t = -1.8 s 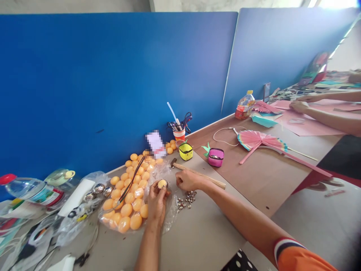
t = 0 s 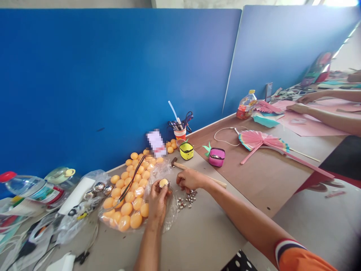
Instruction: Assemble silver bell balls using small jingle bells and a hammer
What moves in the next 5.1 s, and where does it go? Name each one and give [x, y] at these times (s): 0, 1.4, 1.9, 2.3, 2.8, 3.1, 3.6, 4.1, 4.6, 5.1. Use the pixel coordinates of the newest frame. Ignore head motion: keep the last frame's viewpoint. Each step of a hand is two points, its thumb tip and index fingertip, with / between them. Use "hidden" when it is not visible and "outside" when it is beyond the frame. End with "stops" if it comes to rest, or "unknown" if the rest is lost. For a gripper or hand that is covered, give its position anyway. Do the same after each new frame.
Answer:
right hand: [183, 187]/[178, 188] [170, 186]/[169, 186] [169, 187]/[170, 186] [169, 187]/[169, 184] [175, 187]/[175, 185] [181, 193]/[178, 195] [176, 186]/[176, 184] [170, 182]/[172, 179] [168, 186]/[168, 185] [169, 187]/[169, 186]

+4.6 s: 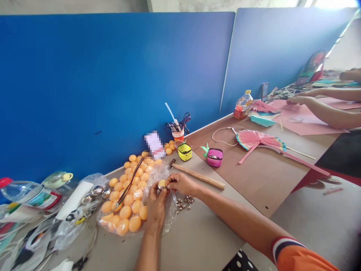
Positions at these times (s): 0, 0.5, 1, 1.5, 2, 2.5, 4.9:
right hand: [166, 188]/[167, 187] [168, 188]/[167, 187] [166, 186]/[169, 182] [183, 199]/[177, 202] [180, 195]/[177, 199] [182, 197]/[177, 201] [171, 184]/[170, 184]

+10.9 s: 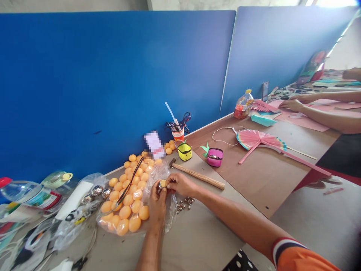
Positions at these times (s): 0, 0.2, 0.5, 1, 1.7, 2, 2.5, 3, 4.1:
right hand: [168, 187]/[168, 187] [168, 187]/[168, 185] [167, 183]/[170, 181] [192, 191]/[187, 193] [174, 185]/[175, 184] [168, 186]/[170, 183] [167, 187]/[166, 188] [168, 188]/[167, 186] [173, 172]/[173, 173]

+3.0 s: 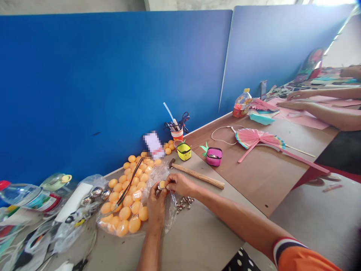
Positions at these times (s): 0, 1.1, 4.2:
small hammer with wooden handle: [193, 173] [193, 173] [176, 174]
right hand: [168, 188]/[167, 187] [172, 172]/[173, 173] [175, 174]/[176, 179]

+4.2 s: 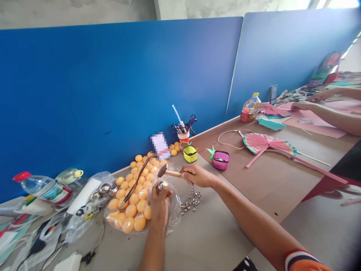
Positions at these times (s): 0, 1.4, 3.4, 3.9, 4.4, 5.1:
small hammer with wooden handle: [182, 175] [199, 174] stops
right hand: [181, 175]/[182, 180] [182, 176]/[177, 176] [172, 189]/[172, 189] [171, 189]/[173, 186] [177, 186]/[176, 186] [193, 200]/[186, 203]

